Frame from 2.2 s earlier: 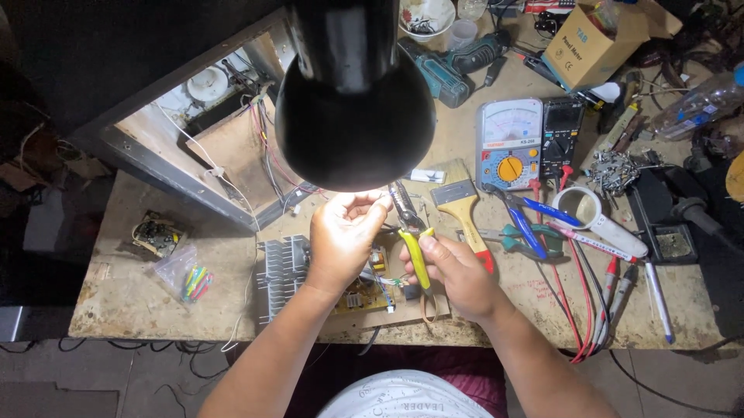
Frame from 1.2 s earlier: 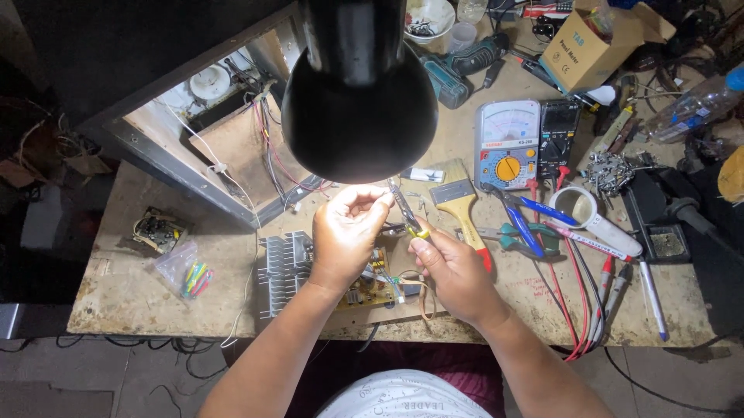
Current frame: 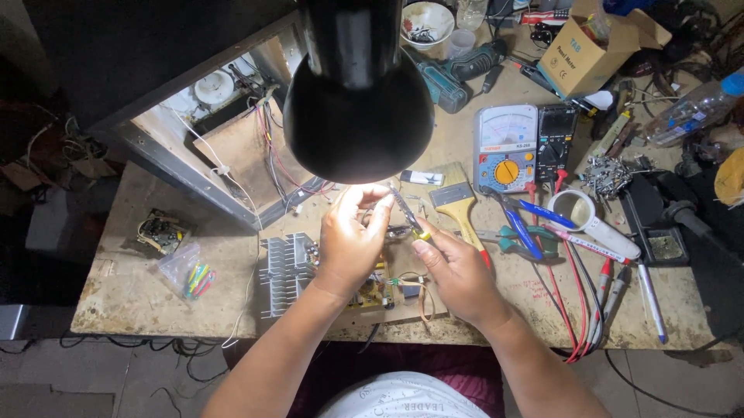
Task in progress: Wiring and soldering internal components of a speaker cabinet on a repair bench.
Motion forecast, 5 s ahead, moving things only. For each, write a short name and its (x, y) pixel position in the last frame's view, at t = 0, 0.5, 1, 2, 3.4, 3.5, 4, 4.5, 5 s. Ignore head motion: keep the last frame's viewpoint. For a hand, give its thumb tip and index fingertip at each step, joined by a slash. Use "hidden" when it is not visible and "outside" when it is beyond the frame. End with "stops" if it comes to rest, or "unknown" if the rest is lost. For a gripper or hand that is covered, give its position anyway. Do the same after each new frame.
yellow-handled wire stripper: (418, 230) (420, 238) (437, 230) (410, 233) (419, 235) (420, 235) (419, 235) (404, 243) (448, 208)
short grey wire with white connector: (381, 193) (385, 203) (370, 198) (374, 203) (380, 198) (381, 198) (389, 196) (376, 205) (354, 214)
left hand: (391, 200)/(387, 193) (408, 215)/(373, 228) (401, 200)/(372, 214) (382, 212)/(378, 207) (388, 204)/(389, 205) (389, 204)/(390, 206) (396, 198)/(397, 219) (399, 209)/(377, 239) (392, 234)/(375, 228)
right hand: (418, 244)/(408, 222) (418, 243)/(423, 276) (434, 237)/(433, 267) (420, 239)/(413, 266) (419, 248)/(424, 272) (418, 247)/(424, 269) (419, 244)/(426, 269) (415, 246)/(418, 285) (446, 229)/(462, 221)

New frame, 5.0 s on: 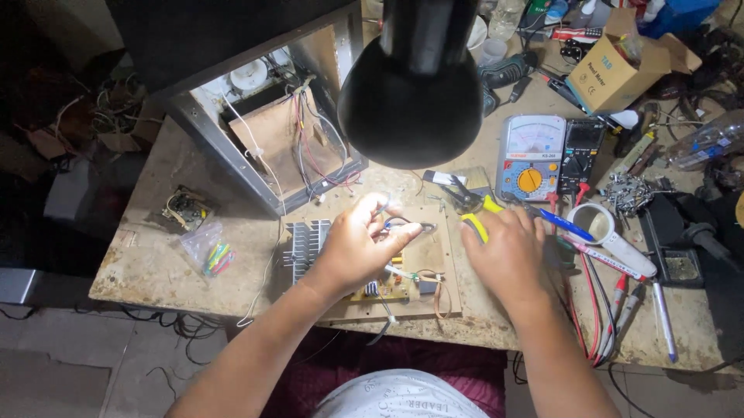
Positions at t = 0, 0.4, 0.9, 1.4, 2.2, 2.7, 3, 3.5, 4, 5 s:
yellow-handled wire stripper: (473, 207) (456, 212) (441, 214) stops
soldering iron: (706, 238) (706, 238) (706, 238) (706, 238) (706, 238) (582, 226) (510, 219) (394, 208) (387, 216) (380, 218)
short grey wire with white connector: (379, 204) (274, 173) (298, 206) (318, 213) stops
thin solder wire: hidden (293, 364) (293, 364) (293, 364) (254, 345) (271, 360) (238, 344) (219, 351) (299, 249) (313, 235)
left hand: (418, 226)/(400, 219) (315, 215)/(318, 213) (302, 234)/(299, 208) (181, 284)/(211, 272) (229, 264)/(230, 255) (202, 271)/(213, 261) (150, 267)/(146, 263) (51, 252)/(73, 228) (262, 261)/(259, 261) (280, 244)/(274, 246)
right hand: (463, 229)/(479, 224) (461, 234)/(477, 229) (458, 250)/(475, 248) (584, 279)/(570, 262) (662, 283)/(670, 284) (730, 281)/(725, 262) (703, 297)/(691, 284) (418, 214)/(411, 204) (408, 206)/(405, 208) (401, 209)/(396, 209)

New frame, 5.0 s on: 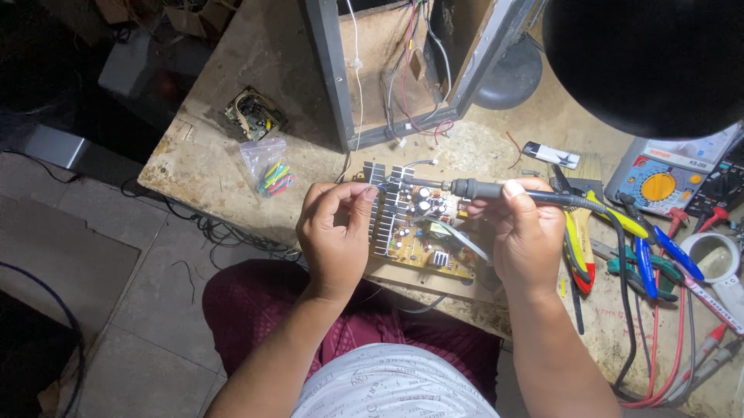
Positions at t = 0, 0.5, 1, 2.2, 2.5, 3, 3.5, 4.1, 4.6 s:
soldering iron: (479, 189) (476, 189) (476, 191) (477, 191) (466, 199) stops
thin solder wire: (379, 187) (378, 187) (379, 187) (358, 202) (367, 200) stops
left hand: (373, 188)/(366, 189) (372, 187)/(366, 189) (373, 187)/(367, 188) (355, 200)/(349, 202) (362, 201)/(355, 204) stops
right hand: (512, 186)/(504, 185) (510, 186)/(501, 186) (510, 187)/(501, 187) (514, 192)/(506, 185) (494, 201)/(489, 189) (490, 203)/(483, 189) (490, 202)/(483, 190) (488, 203)/(481, 191) (498, 202)/(492, 190)

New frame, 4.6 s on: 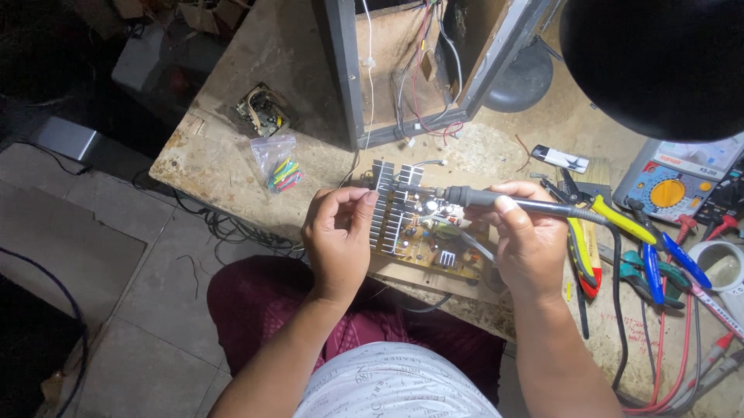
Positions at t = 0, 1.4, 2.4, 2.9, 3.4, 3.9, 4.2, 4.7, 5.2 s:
soldering iron: (472, 197) outside outside stops
grey speaker cabinet cable: (456, 55) (456, 55) (456, 55) (436, 71) (441, 61) (439, 65) (440, 54) (435, 23) (438, 19)
left hand: (373, 192)/(365, 195) (301, 163)/(296, 154) (412, 44)/(429, 32) outside (441, 1)/outside (447, 6)/outside outside outside (432, 4)/(425, 17)
right hand: (505, 198)/(500, 186) outside outside outside outside outside (730, 255)/outside (444, 44)/(440, 48) (433, 48)/(425, 50)

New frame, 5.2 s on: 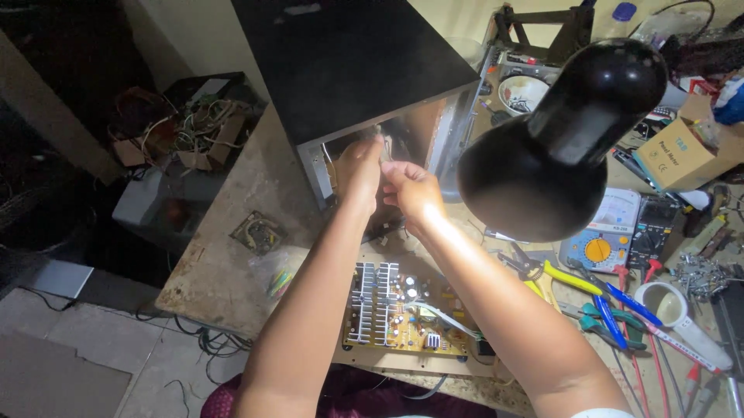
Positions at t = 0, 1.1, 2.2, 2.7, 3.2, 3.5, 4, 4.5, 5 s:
yellow-handled wire stripper: (534, 271) (534, 271) (534, 271) (534, 271) (534, 271) (550, 276) (408, 196) (389, 180) (394, 179)
grey speaker cabinet cable: (386, 151) (388, 158) (399, 160) (397, 160) (394, 160) (392, 167) (371, 147) (377, 145) (375, 141)
left hand: (380, 139)/(378, 144) (373, 166)/(377, 173) (395, 157)/(400, 150) (370, 143)/(372, 137) (378, 148)/(382, 142) (376, 148)/(380, 140) (359, 138)/(359, 135) (373, 140)/(376, 140) (366, 138)/(365, 137)
right hand: (387, 166)/(382, 168) (399, 164)/(389, 170) (413, 151)/(395, 163) (597, 306)/(604, 309) (537, 340)/(565, 319) (565, 322)/(566, 291) (432, 221)/(418, 220) (414, 178)/(402, 204) (417, 181)/(403, 201)

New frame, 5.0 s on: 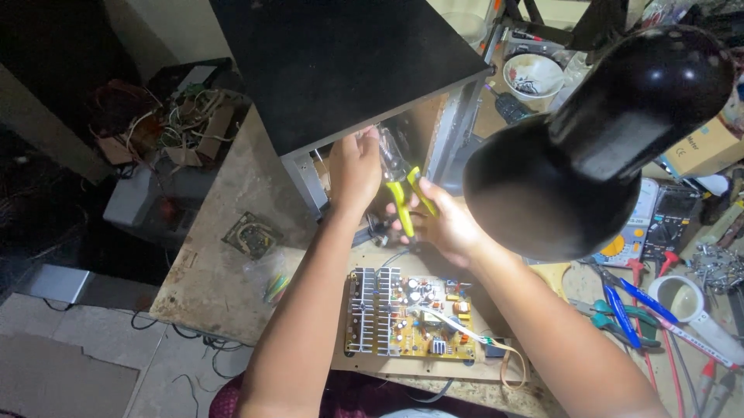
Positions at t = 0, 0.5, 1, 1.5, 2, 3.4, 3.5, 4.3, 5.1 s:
yellow-handled wire stripper: (401, 175) (401, 166) (401, 166) (403, 163) (401, 161) (408, 157) (406, 157) (407, 159) (419, 159)
left hand: (370, 132)/(369, 130) (369, 135)/(371, 135) (373, 137)/(376, 136) (378, 134)/(376, 133) (396, 120)/(375, 126) (391, 124)/(384, 125) (390, 125)/(383, 124) (391, 125)/(386, 126) (396, 131)/(371, 128)
right hand: (425, 178)/(411, 198) (421, 171)/(404, 183) (415, 173)/(405, 192) (407, 179)/(400, 199) (409, 170)/(396, 197) (414, 167)/(402, 180) (414, 167)/(401, 180) (414, 170)/(399, 191) (417, 166)/(405, 193)

